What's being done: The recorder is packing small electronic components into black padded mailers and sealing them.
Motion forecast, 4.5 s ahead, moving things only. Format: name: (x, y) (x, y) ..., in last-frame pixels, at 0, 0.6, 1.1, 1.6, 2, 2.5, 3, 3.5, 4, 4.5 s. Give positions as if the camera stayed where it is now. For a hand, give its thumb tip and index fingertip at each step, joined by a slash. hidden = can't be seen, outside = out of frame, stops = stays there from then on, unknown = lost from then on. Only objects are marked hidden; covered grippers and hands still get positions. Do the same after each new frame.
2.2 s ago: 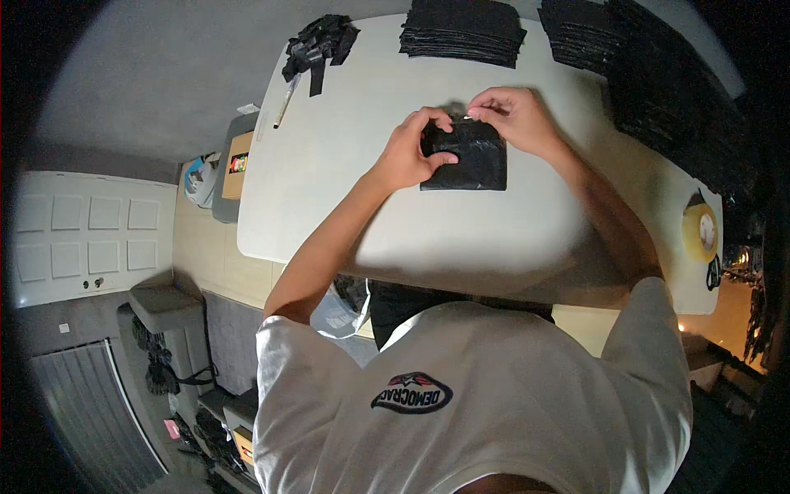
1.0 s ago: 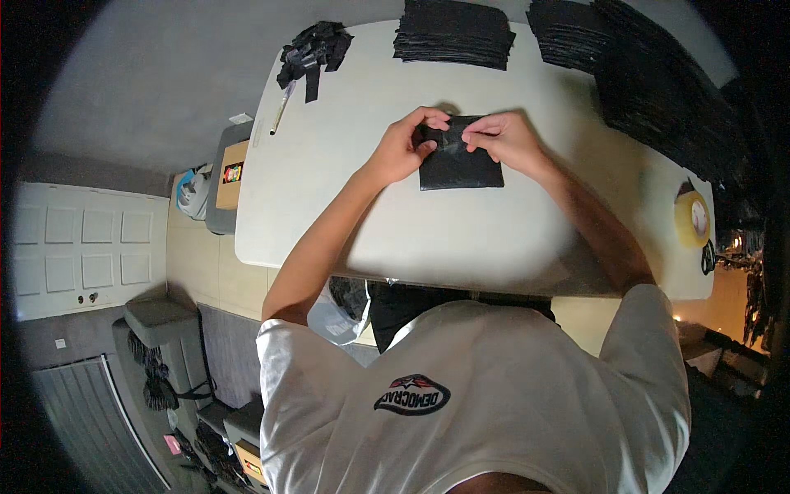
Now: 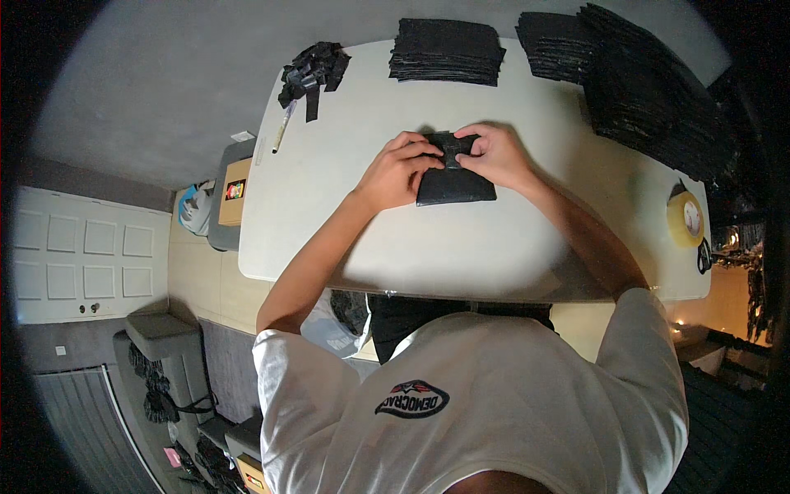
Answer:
black plastic mailer: (456, 169) (451, 168) (452, 167) (456, 167) (470, 148) (466, 146) (466, 142) (468, 149) (466, 148) (521, 78)
left hand: (421, 171)/(441, 166) (421, 168)/(438, 158) (422, 163)/(430, 137) (427, 158)/(434, 132) (382, 90)/(398, 81) (488, 133)/(473, 104) (485, 136)/(461, 100) (424, 105)/(422, 92) (401, 95)/(405, 104) (397, 97)/(399, 107)
right hand: (460, 160)/(459, 144) (445, 215)/(445, 152) (447, 200)/(453, 146) (487, 202)/(479, 190) (472, 99)/(469, 94) (464, 163)/(455, 126) (464, 169)/(451, 127) (450, 191)/(449, 133) (495, 189)/(489, 172) (537, 41)/(536, 39)

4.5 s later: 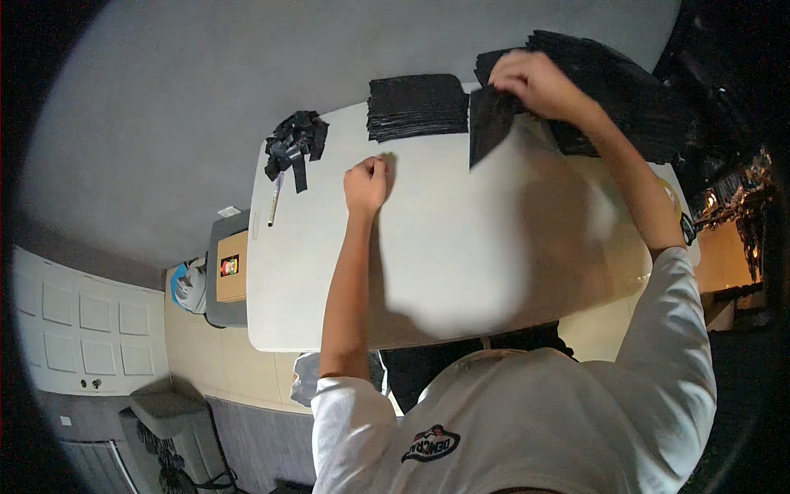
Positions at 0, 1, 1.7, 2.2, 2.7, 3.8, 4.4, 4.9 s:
black plastic mailer: (492, 121) (512, 68) (508, 60) stops
black plastic mailer: (417, 94) (417, 94) (417, 94) (417, 94) (421, 90) (428, 211) (439, 207) (440, 209)
left hand: (379, 157)/(382, 166) (386, 157)/(386, 164) (389, 157)/(390, 162) (388, 157)/(389, 162) (389, 156)/(389, 162) (385, 157)/(385, 165) (446, 195)/(430, 167) (455, 196)/(418, 166)
right hand: (500, 82)/(498, 81) (483, 70)/(483, 53) (486, 88)/(497, 100) (447, 78)/(472, 91) (457, 84)/(473, 84) (453, 229)/(460, 218) (428, 233)/(414, 192) (433, 233)/(418, 182)

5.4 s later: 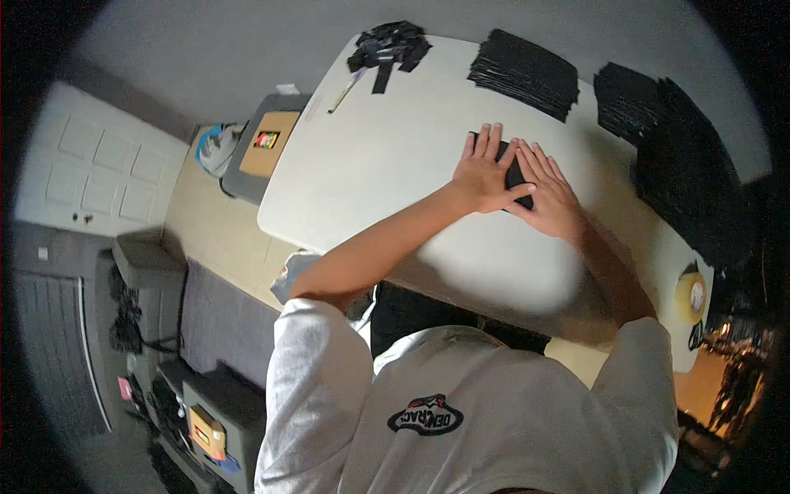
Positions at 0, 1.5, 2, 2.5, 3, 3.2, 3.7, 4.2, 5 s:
black plastic mailer: (511, 174) (497, 174) (497, 174) (497, 174) (497, 174) (497, 174) (497, 174) (485, 176) (446, 167)
camouflage-patterned item in clear wrap: hidden hidden hidden (308, 276) (429, 208) (514, 200) (528, 207) (546, 223) (546, 224)
left hand: (533, 190)/(515, 138) (392, 283)/(383, 288) (372, 282)/(367, 287) (287, 297)/(280, 283) (361, 202)/(363, 150) (499, 181)/(475, 134) (483, 151)/(476, 123) (441, 181)/(448, 159) (452, 173)/(456, 140)
right hand: (510, 205)/(524, 148) (541, 210)/(544, 141) (549, 204)/(552, 146) (519, 197)/(521, 144) (533, 219)/(508, 164) (531, 190)/(523, 173) (574, 167)/(578, 143) (530, 229)/(523, 190) (512, 244)/(513, 192)

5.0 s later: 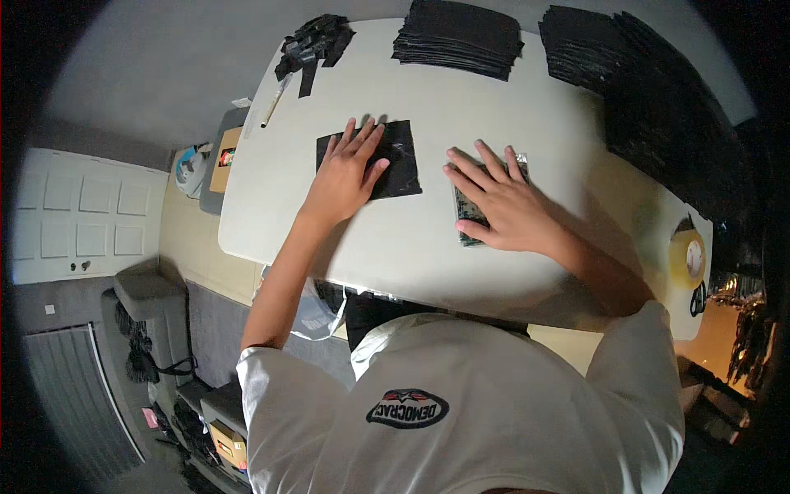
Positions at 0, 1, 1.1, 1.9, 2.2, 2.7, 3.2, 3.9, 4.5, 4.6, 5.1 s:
black plastic mailer: (369, 161) (370, 164) (370, 164) (370, 164) (370, 164) (371, 161) (372, 163) (404, 172) (415, 176) (420, 175) (427, 176)
camouflage-patterned item in clear wrap: (492, 199) (493, 197) (495, 197) (496, 184) (489, 170) (502, 112) (498, 135) (481, 149) (495, 162) stops
left hand: (383, 163)/(382, 127) (471, 233)/(464, 218) (473, 231)/(465, 218) (471, 187)/(461, 156) (468, 177)/(470, 156) (404, 165)/(402, 149) (413, 165)/(409, 153) (418, 149)/(414, 138) (425, 141)/(421, 128) (426, 143)/(422, 129) (435, 150)/(431, 134)
right hand: (461, 225)/(453, 169) (510, 237)/(515, 221) (510, 238)/(511, 220) (516, 180)/(508, 158) (512, 173)/(508, 155) (530, 124)/(527, 108) (523, 141)/(518, 123) (507, 155)/(499, 137) (517, 161)/(506, 143) (517, 157)/(509, 137) (524, 152)/(515, 132)

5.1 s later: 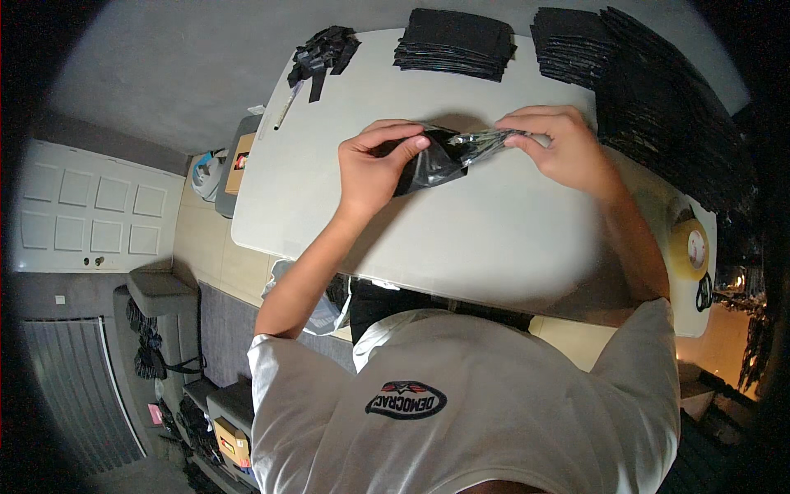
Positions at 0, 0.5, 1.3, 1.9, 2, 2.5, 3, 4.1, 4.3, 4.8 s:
black plastic mailer: (416, 164) (437, 167) (459, 189) (456, 182) (459, 179) (483, 174) (481, 153) (506, 162) (509, 151) (513, 152)
left hand: (424, 142)/(421, 128) (448, 146)/(456, 137) (473, 152)/(473, 128) (465, 167)/(448, 147) (467, 159)/(450, 143) (476, 169)/(466, 149) (452, 179)/(446, 160) (490, 158)/(482, 137) (480, 171)/(478, 152) (469, 175)/(462, 158)
right hand: (510, 142)/(500, 124) (496, 153)/(492, 125) (514, 172)/(492, 122) (481, 141)/(486, 145) (483, 136)/(487, 139) (491, 121)/(497, 124) (504, 126)/(507, 104) (510, 131)/(508, 112) (517, 120)/(516, 94) (523, 129)/(521, 111)

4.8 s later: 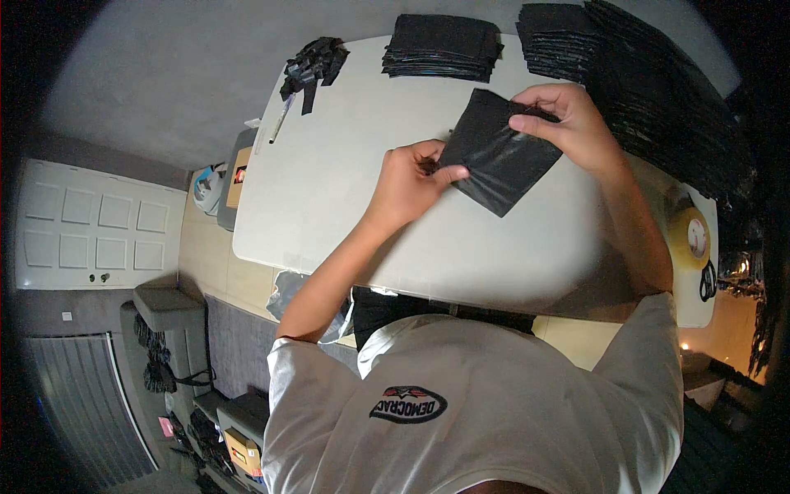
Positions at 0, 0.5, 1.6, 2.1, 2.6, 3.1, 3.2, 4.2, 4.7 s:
black plastic mailer: (500, 152) (497, 135) (406, 145) (404, 141) (392, 136) (454, 197) (453, 198) (444, 192) (449, 187)
left hand: (460, 178)/(452, 162) (459, 166)/(456, 150) (392, 216)/(364, 160) (386, 214)/(350, 155) (360, 181)/(324, 134) (426, 146)/(431, 118) (462, 160)/(465, 125) (437, 167)/(437, 132) (456, 188)/(445, 142)
right hand: (509, 128)/(506, 110) (517, 99)/(520, 86) (435, 93)/(431, 87) (426, 112)/(424, 108) (407, 121)/(377, 94) (413, 191)/(411, 155) (417, 196)/(410, 157) (420, 220)/(400, 181) (419, 219)/(408, 173)

